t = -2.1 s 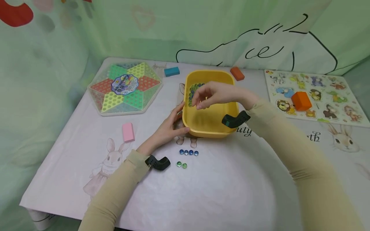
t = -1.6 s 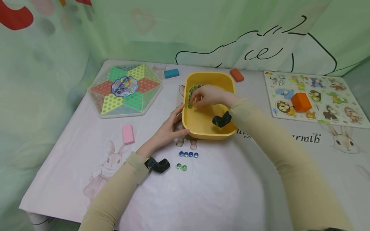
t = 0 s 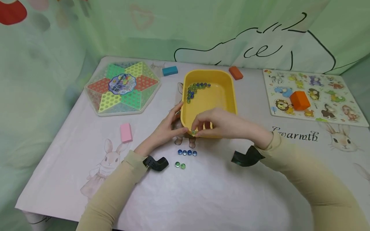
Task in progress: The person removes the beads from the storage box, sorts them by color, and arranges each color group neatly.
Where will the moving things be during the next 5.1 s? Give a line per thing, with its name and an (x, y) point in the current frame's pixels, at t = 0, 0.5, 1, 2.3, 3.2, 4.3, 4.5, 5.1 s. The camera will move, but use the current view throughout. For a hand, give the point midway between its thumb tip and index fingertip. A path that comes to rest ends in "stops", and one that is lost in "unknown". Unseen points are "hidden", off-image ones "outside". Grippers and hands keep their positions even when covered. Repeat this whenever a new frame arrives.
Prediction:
green glass bead: (194, 133) (192, 166) (188, 166) stops
green glass bead: (188, 101) (188, 101) (188, 101) (188, 101) (189, 102) (196, 100) (198, 110) (202, 148)
right hand: (203, 135) (200, 165) (197, 167) (205, 109) (197, 102) (207, 101) (209, 111) (211, 150)

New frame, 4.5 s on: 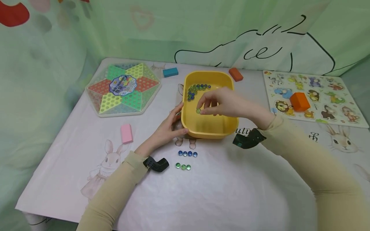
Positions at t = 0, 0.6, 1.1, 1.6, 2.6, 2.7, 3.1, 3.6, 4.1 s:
green glass bead: (198, 111) (202, 148) (197, 168) (194, 167) stops
right hand: (209, 112) (211, 151) (206, 168) (203, 168) (207, 123) (206, 113) (204, 96) (200, 98) (197, 102)

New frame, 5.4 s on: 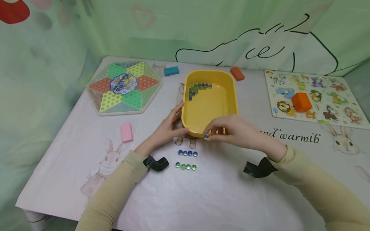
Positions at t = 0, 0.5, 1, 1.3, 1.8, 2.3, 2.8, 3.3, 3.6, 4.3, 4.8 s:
blue glass bead: (206, 136) (202, 156) stops
blue glass bead: (190, 98) (190, 98) (190, 98) (190, 98) (190, 98) (190, 98) (190, 98) (190, 98) (190, 100) (198, 108) (204, 108)
right hand: (215, 139) (211, 157) (209, 155) (207, 155) (210, 156) (208, 124) (203, 98) (200, 98) (198, 101) (207, 107) (213, 111)

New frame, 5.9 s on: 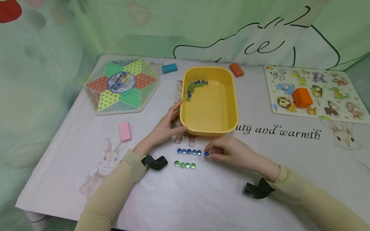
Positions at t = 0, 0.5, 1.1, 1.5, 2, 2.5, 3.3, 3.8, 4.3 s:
green glass bead: (188, 99) (188, 99) (188, 99) (188, 99) (188, 99) (188, 99) (188, 102) (192, 100) (198, 107)
right hand: (215, 156) (213, 155) (214, 155) (216, 155) (205, 107) (198, 96) (196, 102) (202, 100) (209, 109)

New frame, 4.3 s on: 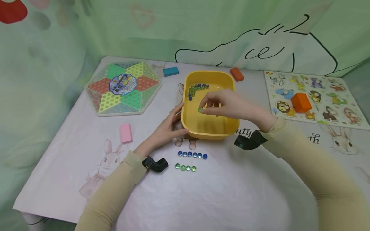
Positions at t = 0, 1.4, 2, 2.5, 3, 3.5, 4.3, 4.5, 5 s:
green glass bead: (200, 110) (201, 169) stops
blue glass bead: (190, 98) (190, 98) (190, 98) (190, 98) (190, 98) (190, 98) (191, 102) (193, 101) (198, 101)
right hand: (211, 112) (210, 170) (208, 169) (211, 146) (205, 100) (200, 97) (199, 103) (202, 102) (209, 103)

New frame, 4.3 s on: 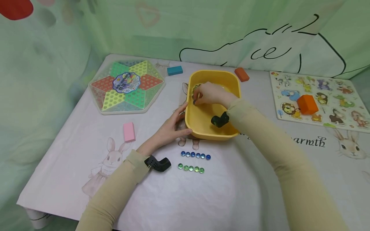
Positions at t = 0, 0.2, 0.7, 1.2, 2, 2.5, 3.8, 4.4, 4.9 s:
blue glass bead: (195, 102) (197, 101) (203, 101) (216, 124) (216, 158) stops
right hand: (203, 102) (206, 102) (214, 103) (225, 126) (225, 160) (222, 158) (214, 111) (205, 102) (203, 107)

